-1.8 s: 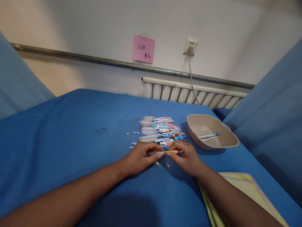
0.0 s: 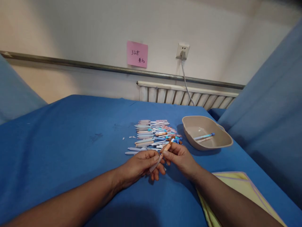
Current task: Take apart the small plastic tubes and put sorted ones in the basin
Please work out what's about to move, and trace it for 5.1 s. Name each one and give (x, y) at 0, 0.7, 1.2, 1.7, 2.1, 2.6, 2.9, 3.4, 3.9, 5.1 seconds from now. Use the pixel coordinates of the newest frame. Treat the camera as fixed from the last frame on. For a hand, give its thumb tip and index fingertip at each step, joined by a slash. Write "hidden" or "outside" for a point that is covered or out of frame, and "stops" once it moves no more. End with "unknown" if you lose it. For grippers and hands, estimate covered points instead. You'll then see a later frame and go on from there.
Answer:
orange printed pen top: (166, 148) (183, 136) (180, 138) (180, 139) (180, 140) (177, 142) (176, 143) (181, 140) (159, 158) (162, 162)
pale lilac pen barrel: (155, 165) hidden hidden (150, 161) (138, 153) (126, 145) (142, 151) (135, 158) hidden hidden
thin white pen refill: hidden (170, 144) (168, 147) (168, 148) (168, 150) (165, 153) (163, 152) (153, 146) (165, 147) (171, 145)
left hand: (162, 156)/(164, 164) (159, 154)/(161, 157) (160, 155)/(160, 157) (159, 152)/(161, 154) (137, 150)/(139, 150) (127, 149)/(129, 148) (149, 157)/(151, 151) (143, 155)/(139, 160) (156, 157)/(150, 163) (144, 150)/(146, 152)
right hand: (163, 153)/(164, 156) (178, 138)/(177, 142) (175, 139)/(175, 144) (176, 140)/(175, 145) (174, 142)/(174, 146) (171, 143)/(172, 149) (170, 144)/(170, 149) (175, 141)/(175, 144) (161, 154)/(161, 149) (166, 147)/(162, 154)

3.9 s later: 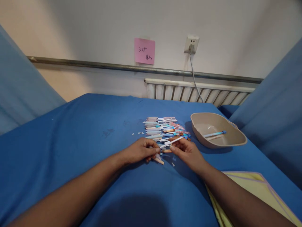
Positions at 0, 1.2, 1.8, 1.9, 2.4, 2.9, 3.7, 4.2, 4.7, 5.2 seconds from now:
pale lilac pen barrel: hidden hidden hidden hidden (158, 145) (157, 146) (155, 145) (163, 145) (166, 149) (166, 151)
thin white pen refill: (173, 142) (179, 140) (177, 145) (178, 146) (183, 142) (185, 139) (180, 143) (188, 138) (182, 142) (181, 142)
left hand: (164, 151)/(159, 157) (153, 144)/(154, 146) (167, 147)/(159, 152) (169, 149)/(162, 154) (169, 147)/(165, 153) (168, 149)/(166, 152) (168, 149)/(164, 150) (165, 144)/(168, 152) (170, 152)/(172, 158) (173, 157)/(173, 162)
right hand: (170, 148)/(169, 144) (174, 141)/(171, 148) (169, 149)/(166, 144) (168, 150)/(166, 150) (179, 137)/(172, 145) (184, 136)/(177, 144) (175, 143)/(169, 146) (184, 137)/(178, 140) (177, 141)/(172, 144) (177, 142)/(169, 146)

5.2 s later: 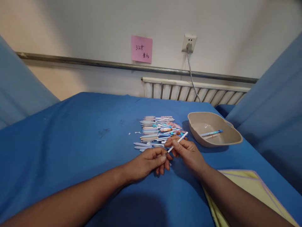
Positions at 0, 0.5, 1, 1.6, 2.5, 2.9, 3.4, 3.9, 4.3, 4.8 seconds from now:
orange printed pen top: hidden hidden hidden hidden (181, 136) (176, 141) (174, 144) (174, 146) (174, 146) (177, 143)
thin white pen refill: (178, 142) (173, 144) (169, 150) (162, 139) (169, 145) (166, 149) stops
left hand: (170, 158)/(169, 163) (169, 156)/(170, 158) (169, 158)/(172, 159) (162, 146)/(166, 146) (167, 153)/(168, 154) (167, 154)/(166, 157) (167, 154)/(165, 153) (165, 153)/(165, 153) (165, 153)/(169, 152) (165, 153)/(169, 152)
right hand: (174, 142)/(166, 147) (168, 149)/(162, 149) (171, 143)/(171, 147) (167, 157)/(164, 155) (182, 134)/(181, 134) (174, 142)/(175, 141) (172, 147)/(171, 145) (173, 149)/(171, 147) (173, 147)/(173, 147) (179, 139)/(181, 142)

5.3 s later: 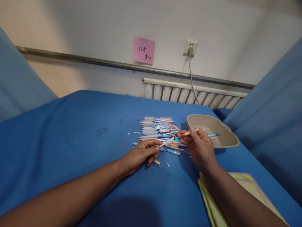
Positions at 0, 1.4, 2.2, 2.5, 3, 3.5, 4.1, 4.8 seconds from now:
orange printed pen top: (189, 132) (172, 149) (177, 144) (179, 142) (179, 150) (180, 158) stops
pale lilac pen barrel: (156, 149) (161, 154) (159, 152) (159, 151) (152, 142) stops
thin white pen refill: (165, 143) (165, 152) (166, 148) (167, 147) (163, 133) (162, 134) (164, 137) (165, 139)
left hand: (162, 148)/(164, 147) (166, 156)/(168, 155) (164, 153)/(166, 154) (164, 152)/(167, 150) (157, 142)/(159, 139) (157, 142)/(159, 139) (159, 144)/(161, 142) (158, 144)/(161, 142)
right hand: (191, 129)/(189, 133) (168, 152)/(168, 153) (171, 145)/(173, 146) (175, 142)/(176, 144) (181, 138)/(182, 139) (189, 151)/(188, 151) (187, 135)/(181, 134) (185, 136)/(182, 139)

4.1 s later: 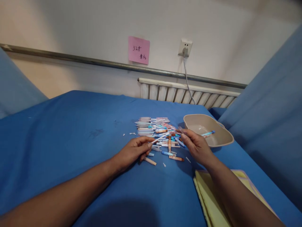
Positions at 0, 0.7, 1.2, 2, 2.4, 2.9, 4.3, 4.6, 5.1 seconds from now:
pale lilac pen barrel: (149, 145) (149, 145) (153, 155) (156, 154) (157, 156) (157, 156) (156, 154) (155, 153) (155, 156)
thin white pen refill: (159, 138) (161, 139) (163, 153) hidden hidden hidden hidden hidden hidden
lilac pen top: (180, 132) (176, 136) (177, 150) (172, 151) (173, 154) (172, 155) hidden (166, 153) (167, 156)
left hand: (154, 145)/(157, 143) (154, 146)/(157, 143) (158, 158)/(164, 154) (158, 156)/(164, 157) (158, 159)/(163, 156) (158, 160)/(163, 157) (156, 158)/(162, 154) (156, 156)/(158, 158) (156, 161)/(160, 158)
right hand: (182, 136)/(177, 135) (180, 137)/(178, 139) (171, 152)/(171, 154) (166, 151)/(167, 150) (166, 154)/(168, 158) (165, 156)/(167, 160) (160, 151)/(163, 158) (160, 157)/(162, 154) (163, 158)/(163, 158)

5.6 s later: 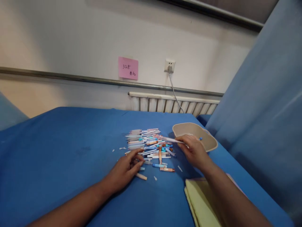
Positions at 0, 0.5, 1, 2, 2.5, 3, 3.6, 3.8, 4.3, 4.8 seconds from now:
pale lilac pen barrel: (170, 140) (186, 136) (188, 142) stops
lilac pen top: (181, 143) (192, 134) hidden hidden hidden hidden hidden hidden hidden hidden
peach pen barrel: (141, 177) (141, 177) (141, 177) (141, 177) (141, 177) (130, 181) (128, 170) (122, 173) (119, 168) (116, 165)
thin white pen refill: hidden hidden hidden hidden hidden hidden (146, 163) (146, 161) (147, 151) (150, 150)
left hand: (143, 161)/(146, 151) (144, 162)/(147, 158) (141, 157)/(143, 154) (132, 166)/(135, 165) (140, 178)/(137, 182) (130, 183)/(129, 185) (128, 173)/(130, 174) (127, 175)/(127, 177) (125, 172)/(127, 173) (123, 171)/(124, 173)
right hand: (179, 144)/(175, 142) (190, 137)/(188, 136) (190, 131)/(187, 132) (160, 172)/(162, 172) (153, 159)/(151, 161) (153, 163)/(153, 162) (155, 165)/(156, 164) (155, 161)/(155, 162) (156, 152)/(156, 154) (157, 147)/(159, 149)

